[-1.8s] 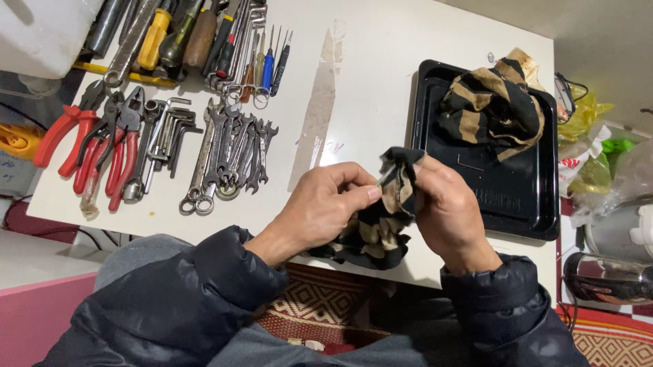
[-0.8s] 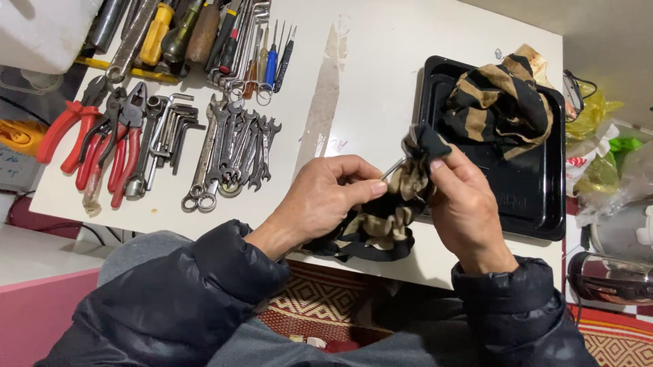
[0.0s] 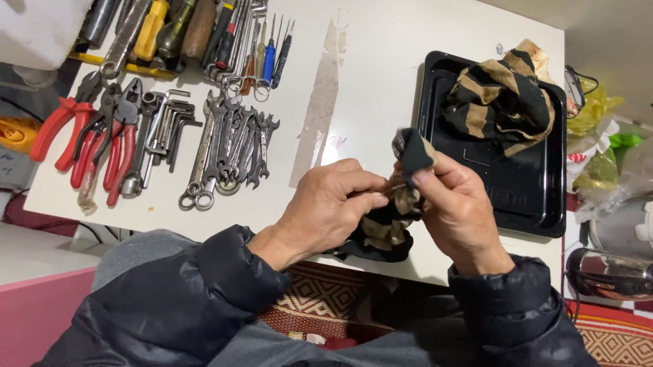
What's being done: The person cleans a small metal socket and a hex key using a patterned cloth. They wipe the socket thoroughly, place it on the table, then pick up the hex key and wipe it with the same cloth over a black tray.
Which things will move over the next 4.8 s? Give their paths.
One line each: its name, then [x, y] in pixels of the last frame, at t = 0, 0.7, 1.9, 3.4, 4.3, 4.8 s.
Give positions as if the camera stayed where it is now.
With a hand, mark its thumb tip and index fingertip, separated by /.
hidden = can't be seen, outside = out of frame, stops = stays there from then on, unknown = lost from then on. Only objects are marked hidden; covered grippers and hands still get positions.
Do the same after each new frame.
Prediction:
silver hex key: [393, 188] [387, 192] [380, 180] hidden [397, 173] [385, 161]
left hand: [383, 196]/[395, 187] [382, 196]/[385, 193] [377, 182]/[377, 181] [386, 199]/[390, 195] [388, 184]/[397, 175] [379, 176]/[385, 173]
right hand: [418, 169]/[406, 161] [400, 179]/[399, 175] [396, 171]/[393, 178] [413, 163]/[399, 171] [431, 155]/[410, 152] [428, 155]/[424, 163]

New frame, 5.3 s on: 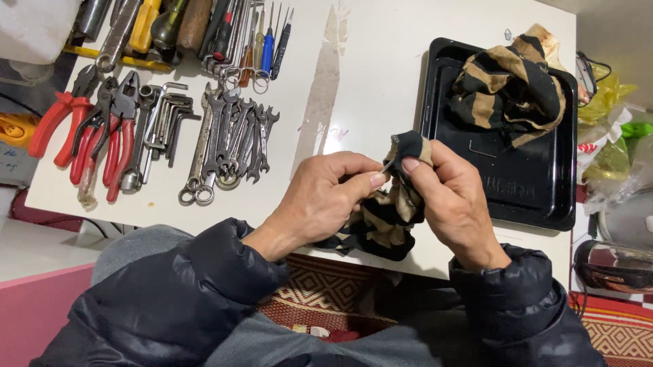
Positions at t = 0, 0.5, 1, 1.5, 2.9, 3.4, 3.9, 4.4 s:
left hand: [381, 176]/[387, 174] [380, 173]/[385, 172] [384, 180]/[392, 179] [388, 182]/[392, 170] stops
right hand: [405, 162]/[400, 175] [411, 159]/[417, 138] [410, 165]/[401, 168] [426, 149]/[420, 157] [398, 166]/[404, 155] [410, 158]/[400, 158] [404, 166]/[399, 169] [404, 167]/[402, 169]

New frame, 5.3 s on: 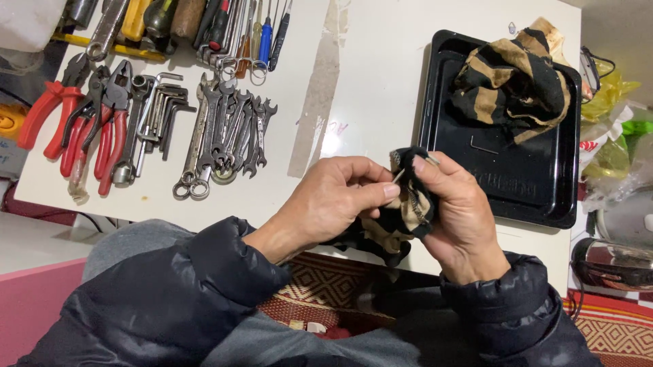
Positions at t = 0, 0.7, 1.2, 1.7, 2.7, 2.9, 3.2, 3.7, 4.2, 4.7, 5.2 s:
silver hex key: [399, 175] [393, 151] [398, 166] [396, 157] [410, 170] [404, 173] [395, 179] [393, 175] [391, 161] [406, 161] [409, 155]
black and tan striped cloth: [400, 212] [395, 209] [397, 211] [392, 210] [387, 215] [384, 221] [385, 224] [384, 219] stops
left hand: [396, 192]/[396, 185] [388, 171]/[385, 167] [387, 184]/[388, 176] [387, 176]/[385, 168] [383, 163]/[388, 151] [388, 163]/[401, 147] [388, 179]/[398, 171] [383, 173]/[387, 165] [370, 160]/[371, 154] [384, 172]/[384, 170] [388, 174]/[386, 173]
right hand: [411, 165]/[408, 163] [431, 158]/[430, 150] [421, 160]/[414, 158] [420, 157]/[408, 161] [411, 165]/[406, 169] [393, 190]/[390, 195] [399, 193]/[393, 192] [407, 190]/[405, 190] [419, 176]/[417, 178] [399, 167]/[392, 158] [399, 163]/[393, 159]

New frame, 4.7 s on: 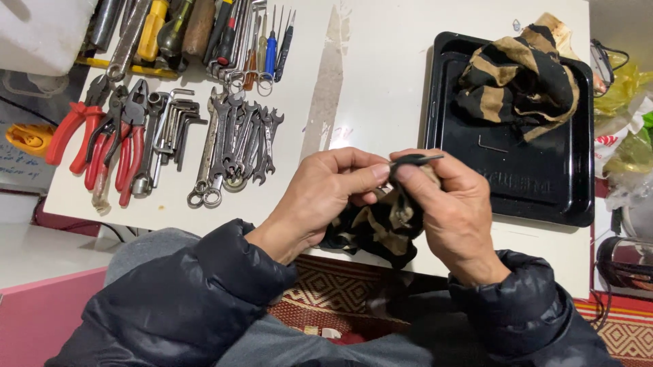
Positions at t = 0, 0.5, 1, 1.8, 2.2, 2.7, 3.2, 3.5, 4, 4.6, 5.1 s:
silver hex key: [408, 161] [411, 155] [413, 155] [405, 162] [410, 159] [408, 156] [403, 159] [412, 154] [404, 160] [390, 171] [392, 175]
black and tan striped cloth: [389, 217] [385, 215] [388, 216] [400, 210] [396, 216] [394, 215] [394, 215] [394, 220] [401, 210] [386, 218] [395, 220]
left hand: [387, 173]/[387, 171] [391, 174]/[389, 174] [393, 174]/[392, 170] [393, 167]/[387, 168] [397, 175]/[395, 174] [393, 170]/[389, 175] [391, 177]/[388, 179] [394, 177]/[389, 181] [389, 171]/[389, 174] [376, 167]/[373, 172] [379, 169]/[381, 172]
right hand: [402, 167]/[394, 159] [401, 163]/[396, 160] [405, 162]/[396, 159] [423, 152]/[415, 156] [423, 154]/[412, 153] [423, 153]/[420, 167] [417, 149]/[398, 151] [409, 158]/[393, 157] [435, 150]/[421, 149] [415, 178]/[413, 188] [409, 180]/[414, 203]

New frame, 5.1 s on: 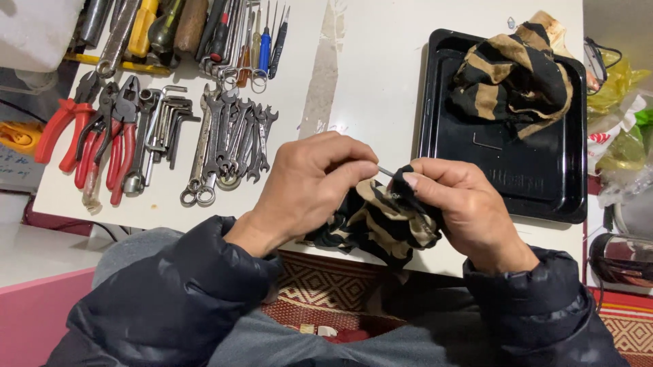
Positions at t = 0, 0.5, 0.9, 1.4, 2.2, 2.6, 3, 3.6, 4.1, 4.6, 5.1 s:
silver hex key: [386, 172] [394, 179] [380, 159] [381, 175] [384, 172] [388, 159] [377, 159] [381, 173] [384, 184] [392, 177] [387, 171]
left hand: [373, 166]/[374, 169] [375, 170]/[375, 173] [361, 155]/[365, 157] [371, 171]/[371, 174] [371, 164]/[374, 168] [383, 169]/[390, 156] [384, 161]/[386, 165] [379, 185]/[377, 194] [386, 189]/[390, 186] [390, 188]/[393, 192] [384, 182]/[388, 185]
right hand: [403, 177]/[408, 200] [419, 183]/[410, 203] [446, 143]/[426, 142] [388, 188]/[392, 185] [406, 182]/[411, 176] [409, 174]/[414, 167] [398, 179]/[403, 171] [404, 173]/[404, 160] [407, 164]/[401, 166] [410, 169]/[407, 159] [413, 162]/[409, 157]

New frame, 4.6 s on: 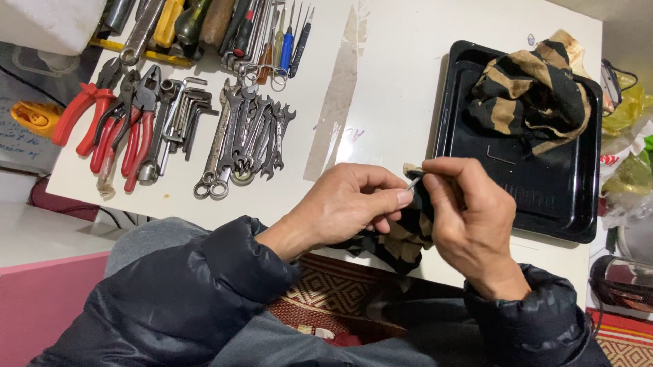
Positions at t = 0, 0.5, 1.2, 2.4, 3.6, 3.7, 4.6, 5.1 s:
silver hex key: [412, 185] [407, 178] [398, 161] [406, 181] [404, 186] [404, 183] [393, 156] [396, 159]
black and tan striped cloth: [402, 227] [401, 226] [405, 218] [399, 223] [407, 227] [407, 226] [385, 222] [388, 227]
left hand: [409, 196]/[411, 200] [404, 189]/[407, 192] [396, 177]/[399, 181] [401, 191]/[404, 197] [407, 194]/[406, 202] [406, 191]/[407, 199] [395, 169]/[399, 173] [396, 168]/[398, 168]
right hand: [431, 178]/[428, 168] [434, 171]/[430, 167] [459, 160]/[460, 156] [426, 174]/[422, 167] [427, 176]/[429, 168] [432, 172]/[431, 165] [401, 205]/[427, 198] [417, 219]/[421, 217]

